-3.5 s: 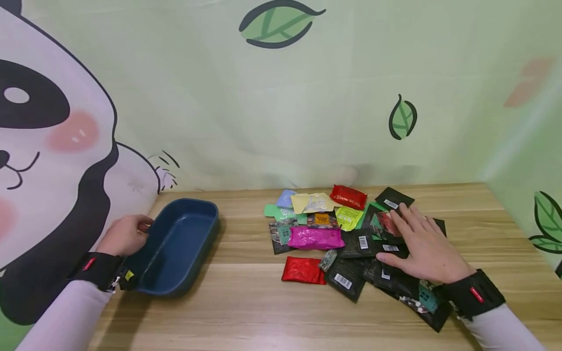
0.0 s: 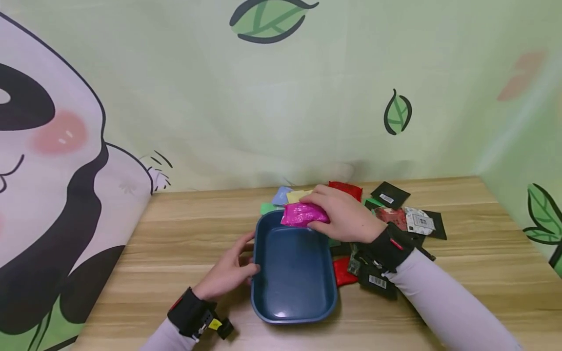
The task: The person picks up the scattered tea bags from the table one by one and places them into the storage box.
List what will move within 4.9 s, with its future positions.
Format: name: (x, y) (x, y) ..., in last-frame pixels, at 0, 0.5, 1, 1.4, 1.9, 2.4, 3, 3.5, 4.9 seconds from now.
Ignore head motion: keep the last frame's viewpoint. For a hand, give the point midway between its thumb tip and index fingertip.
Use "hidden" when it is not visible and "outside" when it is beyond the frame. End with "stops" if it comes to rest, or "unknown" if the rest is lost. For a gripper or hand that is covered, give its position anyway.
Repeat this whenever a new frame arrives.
magenta foil packet: (306, 214) (297, 221) (295, 238) (294, 245) stops
plain red foil packet: (344, 272) (344, 272) (344, 272) (344, 272) (344, 272) (344, 272) (351, 273) (353, 257) (292, 269)
right hand: (300, 212) (291, 218) (289, 218) (322, 212) (350, 222) (340, 257) (338, 268) (343, 255) (284, 260)

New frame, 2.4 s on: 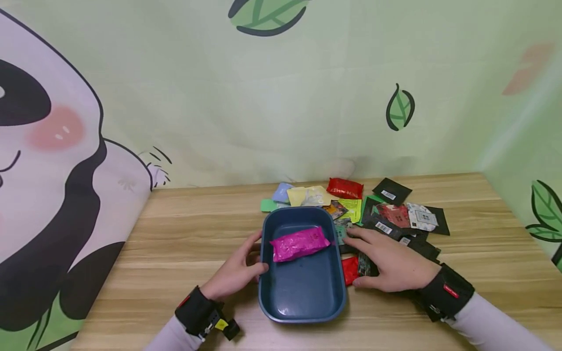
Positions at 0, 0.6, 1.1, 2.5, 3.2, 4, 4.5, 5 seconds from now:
plain red foil packet: (350, 270) (353, 273) (356, 257) (293, 270) (292, 276) stops
right hand: (340, 254) (338, 266) (344, 253) (284, 257) (324, 218) (331, 194) (330, 190) (335, 189)

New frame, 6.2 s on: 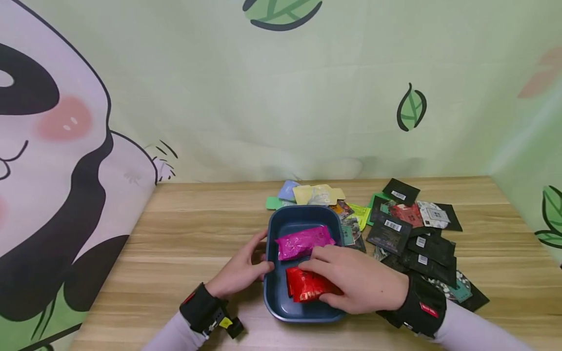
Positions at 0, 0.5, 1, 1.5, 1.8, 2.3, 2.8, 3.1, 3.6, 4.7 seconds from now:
red foil packet with lettering: (313, 286) (310, 304) stops
small lime yellow sachet: (359, 214) (359, 214) (359, 214) (359, 214) (360, 214) (359, 217) (360, 216) (360, 217) (360, 219) (371, 204)
right hand: (302, 277) (309, 260) (336, 222) (348, 212) (346, 211) (344, 214) (345, 213) (346, 213) (347, 215) (361, 193)

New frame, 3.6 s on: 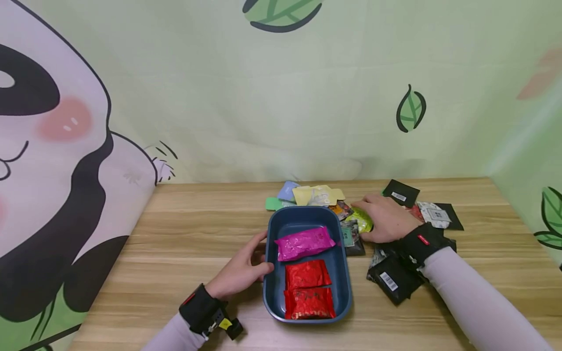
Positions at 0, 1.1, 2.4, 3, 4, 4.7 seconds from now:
small lime yellow sachet: (360, 219) (371, 205) (295, 289) stops
pale yellow pouch: (317, 196) (317, 196) (317, 196) (314, 194) (306, 198) (334, 206)
right hand: (347, 216) (361, 193) (303, 220) (310, 190) (301, 202) (328, 206)

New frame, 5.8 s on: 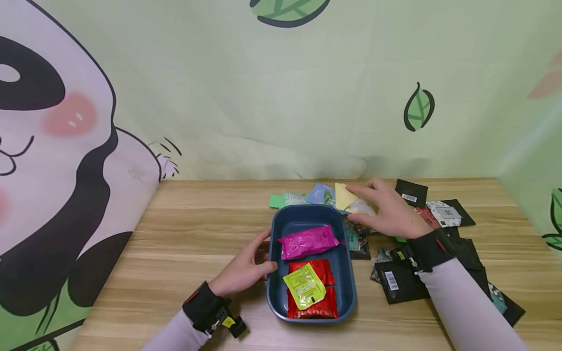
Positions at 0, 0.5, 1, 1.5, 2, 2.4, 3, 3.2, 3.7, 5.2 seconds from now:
pale yellow pouch: (351, 200) (317, 236) (303, 259) (305, 269) stops
bright green pouch: (400, 237) (400, 237) (400, 237) (400, 237) (400, 237) (400, 237) (397, 226) (397, 225) (380, 212) (311, 275)
right hand: (340, 200) (309, 233) (295, 256) (301, 256) (338, 217) (373, 222) (384, 225) (386, 230) (377, 225) (327, 278)

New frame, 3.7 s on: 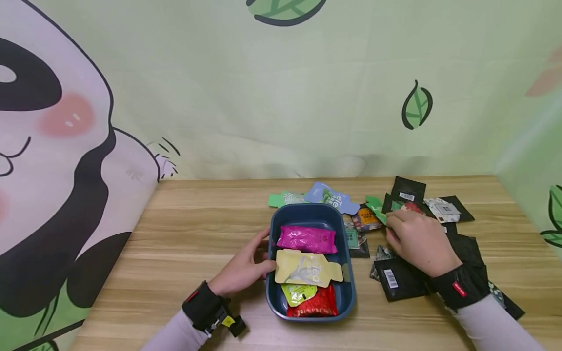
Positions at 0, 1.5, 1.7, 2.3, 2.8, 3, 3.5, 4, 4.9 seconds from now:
bright green pouch: (378, 211) (311, 274) (312, 280) stops
right hand: (376, 223) (326, 277) (325, 280) (339, 242) (342, 211) (338, 204) (326, 198) (321, 198) (332, 194)

